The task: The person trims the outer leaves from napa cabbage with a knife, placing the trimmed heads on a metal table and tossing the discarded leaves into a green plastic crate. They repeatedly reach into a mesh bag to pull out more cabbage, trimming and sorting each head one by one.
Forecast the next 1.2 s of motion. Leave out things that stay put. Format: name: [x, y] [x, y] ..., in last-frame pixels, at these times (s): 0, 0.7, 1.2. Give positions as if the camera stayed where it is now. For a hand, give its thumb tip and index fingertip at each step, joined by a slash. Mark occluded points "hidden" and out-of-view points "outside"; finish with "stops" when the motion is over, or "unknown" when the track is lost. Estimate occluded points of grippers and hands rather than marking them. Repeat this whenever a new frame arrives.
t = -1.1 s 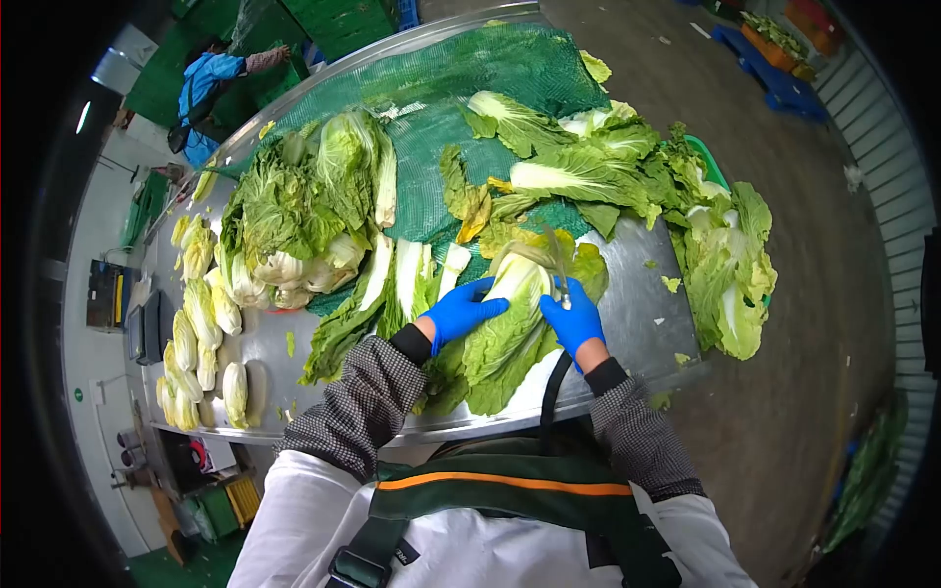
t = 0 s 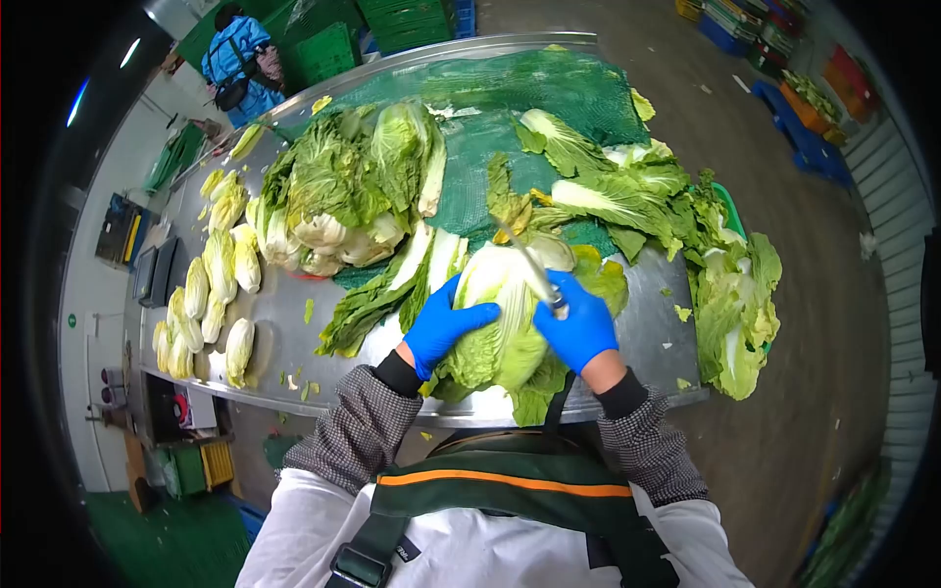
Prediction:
curved metal knife: [538, 273] [511, 254] [516, 247]
left hand: [497, 309]/[494, 276] [459, 288]/[486, 274] [437, 256]/[492, 255]
right hand: [541, 300]/[551, 271] [500, 314]/[517, 272] [495, 305]/[520, 259]

